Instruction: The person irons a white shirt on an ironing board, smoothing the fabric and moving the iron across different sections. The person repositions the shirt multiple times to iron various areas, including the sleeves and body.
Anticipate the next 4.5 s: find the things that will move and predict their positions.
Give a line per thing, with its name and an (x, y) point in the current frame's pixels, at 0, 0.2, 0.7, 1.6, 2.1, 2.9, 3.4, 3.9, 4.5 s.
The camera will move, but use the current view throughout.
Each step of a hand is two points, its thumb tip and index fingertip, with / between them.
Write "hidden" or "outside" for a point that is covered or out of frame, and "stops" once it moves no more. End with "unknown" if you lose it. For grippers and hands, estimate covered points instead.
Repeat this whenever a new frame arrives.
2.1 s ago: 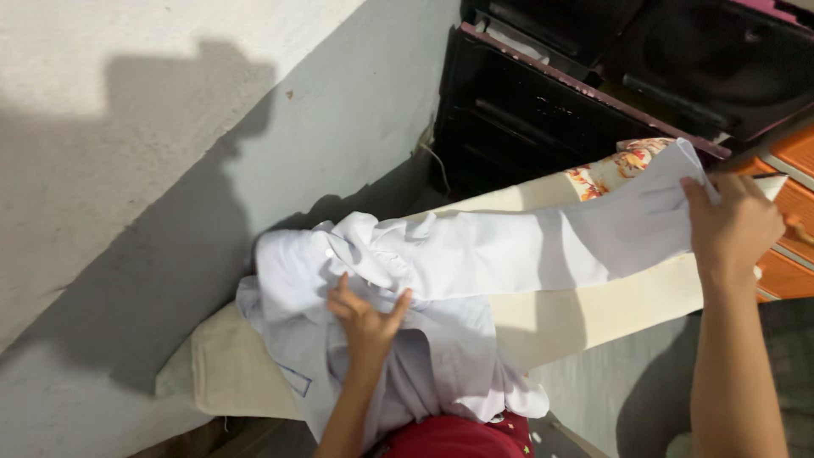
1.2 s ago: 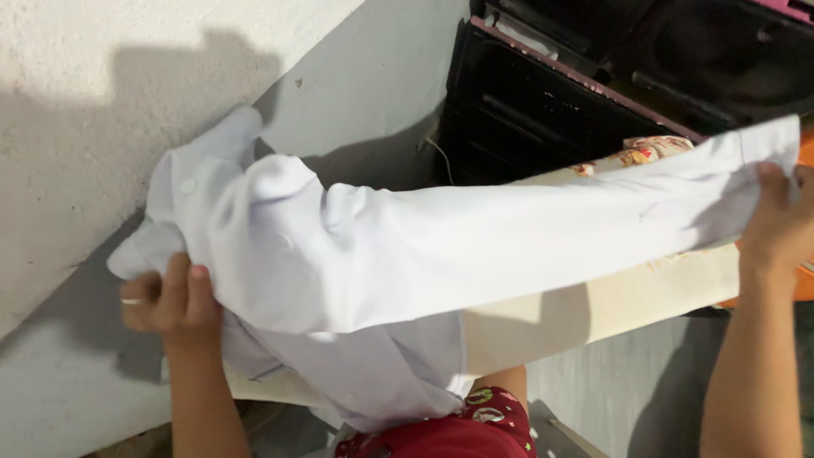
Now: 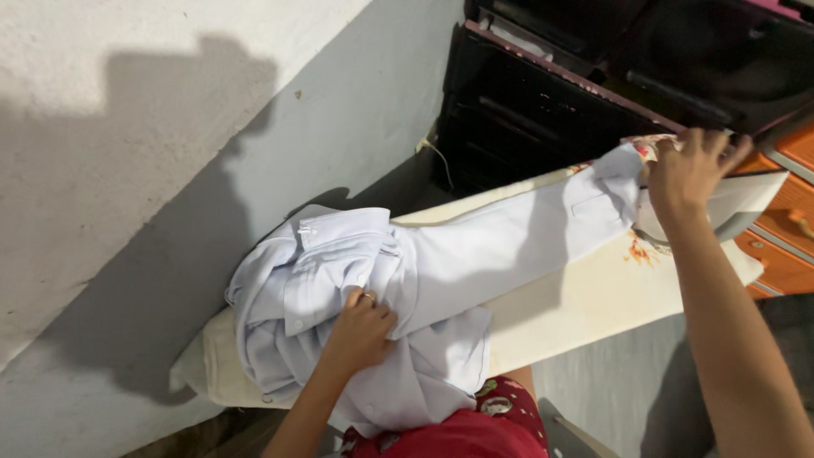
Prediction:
white long-sleeved shirt: (388, 293) (385, 286) (387, 296) (377, 304) (378, 306) (376, 303) (373, 304) (392, 304) (387, 300)
white clothes iron with grey handle: (719, 207) (719, 207) (726, 218) (599, 261) (573, 251) (530, 255) (503, 252) (511, 296) (461, 254)
left hand: (388, 339)/(390, 322) (411, 337)/(399, 320) (462, 317)/(473, 296) (439, 329)/(462, 302) (441, 327)/(459, 306) (440, 325)/(455, 307) (447, 329)/(454, 309) (398, 273)/(389, 250) (357, 253)/(358, 241)
right hand: (662, 163)/(665, 165) (697, 192)/(734, 171) (686, 238)/(704, 235) (578, 246)/(582, 223) (551, 234)/(554, 207) (523, 239)/(525, 212) (495, 234)/(498, 208) (503, 283)/(502, 250) (449, 241)/(448, 209)

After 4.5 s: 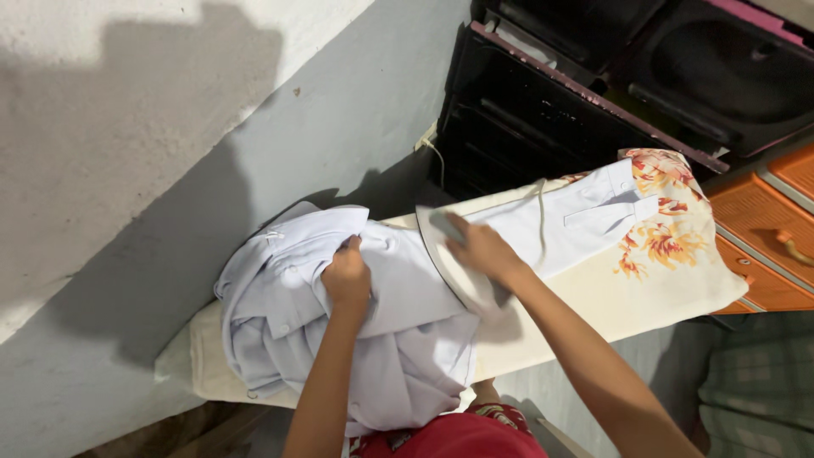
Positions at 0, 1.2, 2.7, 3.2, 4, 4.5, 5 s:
white long-sleeved shirt: (382, 299) (376, 307) (372, 302) (370, 307) (357, 296) (367, 302) (371, 292)
white clothes iron with grey handle: (462, 261) (466, 292) (518, 302) (420, 261) (501, 240) (576, 290) (678, 229)
left hand: (353, 250)/(354, 238) (359, 266)/(348, 269) (348, 268)/(350, 266) (360, 272)/(353, 267) (423, 236)/(410, 222) (389, 233)/(385, 232) (471, 292)/(474, 274)
right hand: (447, 242)/(447, 209) (449, 285)/(440, 251) (517, 306)/(498, 271) (405, 254)/(401, 221) (491, 218)/(497, 189) (566, 273)/(563, 239) (654, 222)/(666, 182)

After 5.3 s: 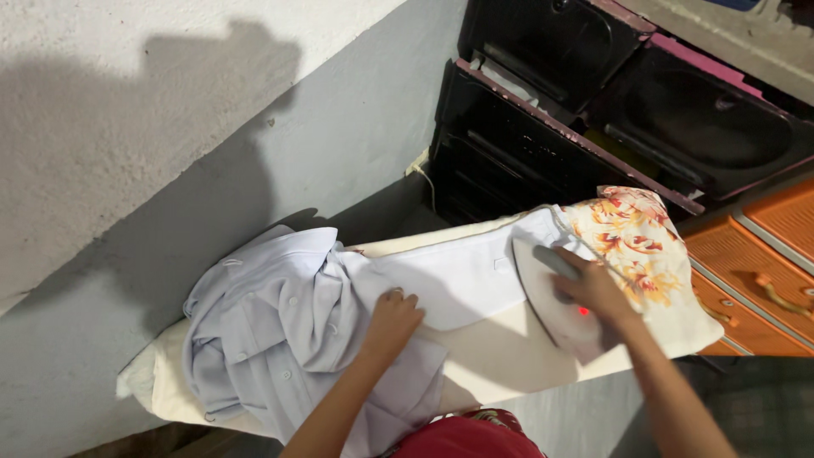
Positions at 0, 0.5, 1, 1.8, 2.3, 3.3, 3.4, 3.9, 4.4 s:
white long-sleeved shirt: (341, 321) (331, 319) (350, 320) (360, 310) (376, 306) (360, 311) (356, 310) (369, 319) (366, 324)
white clothes iron with grey handle: (563, 295) (534, 250) (636, 309) outside (811, 304) (497, 350) (478, 334) (466, 326) (425, 298)
left hand: (411, 319)/(415, 319) (404, 338)/(403, 337) (496, 298)/(504, 279) (673, 209)/(657, 179) (500, 311)/(508, 302) (374, 358)/(384, 327) (385, 357)/(380, 317) (375, 291)/(366, 295) (368, 292)/(362, 300)
right hand: (557, 277)/(561, 248) (523, 226)/(533, 199) (650, 303)/(633, 258) outside (784, 283)/(795, 256) (483, 330)/(488, 299) (462, 315)/(464, 286) (449, 307)/(449, 277) (400, 273)/(402, 244)

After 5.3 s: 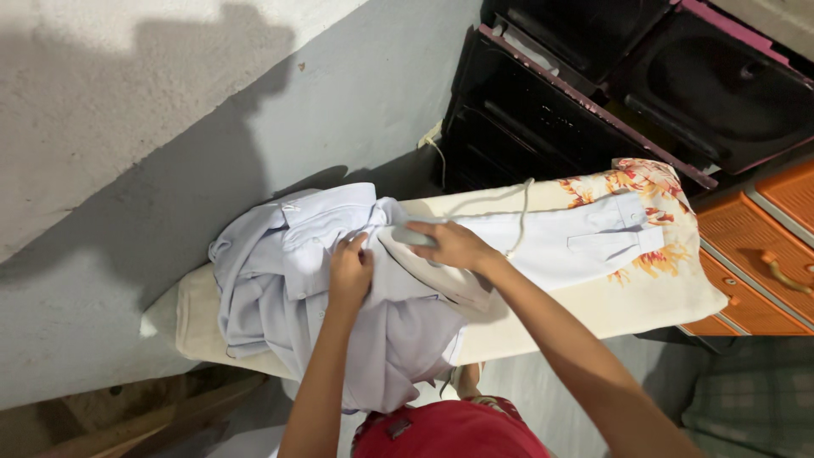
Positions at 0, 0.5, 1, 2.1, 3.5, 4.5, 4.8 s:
white long-sleeved shirt: (378, 286) (367, 286) (363, 278) (356, 279) (352, 282) (355, 279) (364, 283)
white clothes iron with grey handle: (436, 265) (470, 280) (439, 278) (446, 247) (451, 225) (540, 270) (493, 304)
left hand: (371, 251)/(365, 232) (357, 304)/(359, 295) (365, 323)/(358, 310) (343, 266)/(356, 255) (318, 257)/(304, 260) (393, 239)/(380, 204) (350, 238)/(360, 218)
right hand: (412, 253)/(407, 225) (472, 291)/(452, 258) (458, 277)/(421, 265) (454, 249)/(422, 239) (454, 228)/(424, 222) (556, 270)/(536, 241) (483, 303)/(486, 262)

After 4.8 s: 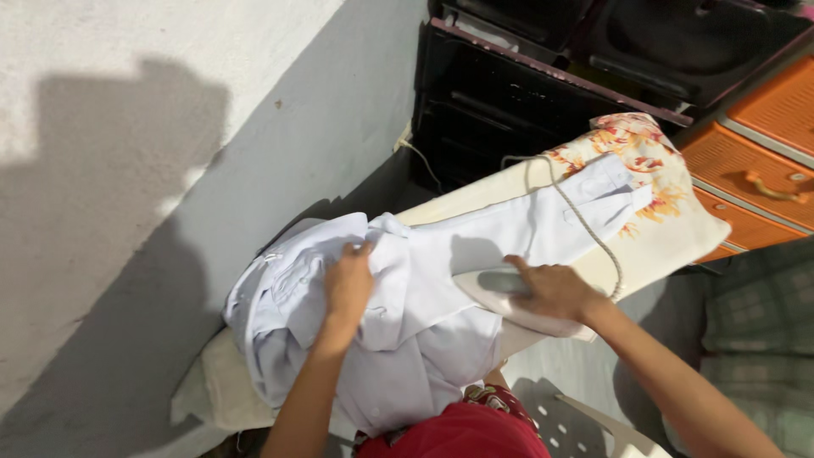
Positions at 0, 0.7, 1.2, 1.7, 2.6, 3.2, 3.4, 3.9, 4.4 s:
white long-sleeved shirt: (388, 305) (374, 305) (352, 308) (377, 307) (389, 310) (383, 310) stops
white clothes iron with grey handle: (521, 299) (464, 280) (409, 305) (493, 256) (649, 262) (522, 246) (486, 228) (508, 275) (500, 244)
left hand: (363, 264)/(369, 241) (318, 270)/(323, 271) (316, 276)/(323, 274) (316, 278)/(319, 278) (381, 255)/(384, 241) (387, 242)/(380, 236) (387, 239)/(381, 236) (388, 243)/(381, 238) (394, 239)/(408, 230)
right hand: (512, 300)/(505, 259) (450, 295)/(436, 271) (407, 328)/(385, 308) (476, 260)/(469, 235) (623, 235)/(635, 214) (504, 230)/(507, 213) (463, 203)/(469, 184) (486, 256)/(489, 233) (475, 226)/(477, 202)

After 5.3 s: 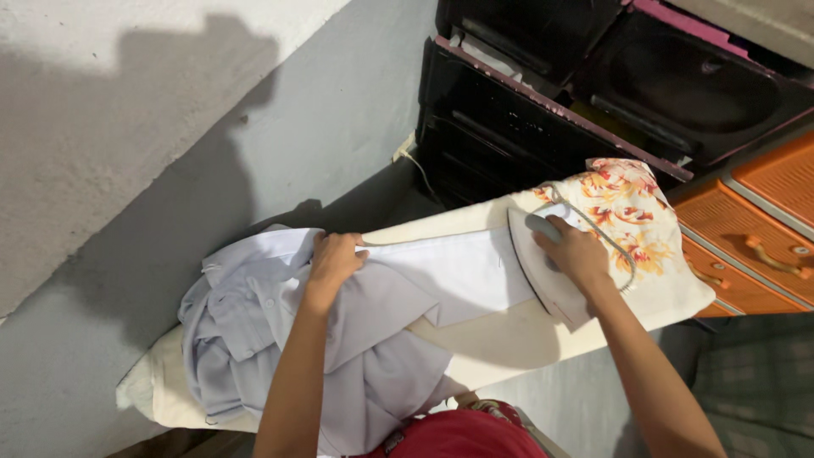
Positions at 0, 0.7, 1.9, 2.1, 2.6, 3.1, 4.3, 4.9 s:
white long-sleeved shirt: (350, 324) (342, 320) (340, 330) (342, 331) (346, 328) (332, 294) (358, 322) (347, 299)
white clothes iron with grey handle: (553, 265) (715, 211) (667, 244) (662, 246) (670, 245) stops
left hand: (367, 254)/(363, 249) (347, 252)/(340, 250) (350, 267)/(341, 263) (352, 284)/(344, 267) (341, 272)/(334, 261) (346, 168)/(332, 164) (377, 231)/(360, 210) (284, 219)/(270, 213)
right hand: (535, 237)/(549, 218) (717, 216)/(746, 205) (659, 248)/(679, 236) (655, 250)/(673, 242) (533, 258)/(534, 234) (517, 229)/(516, 207) (551, 280)/(575, 286) (669, 241)/(669, 230)

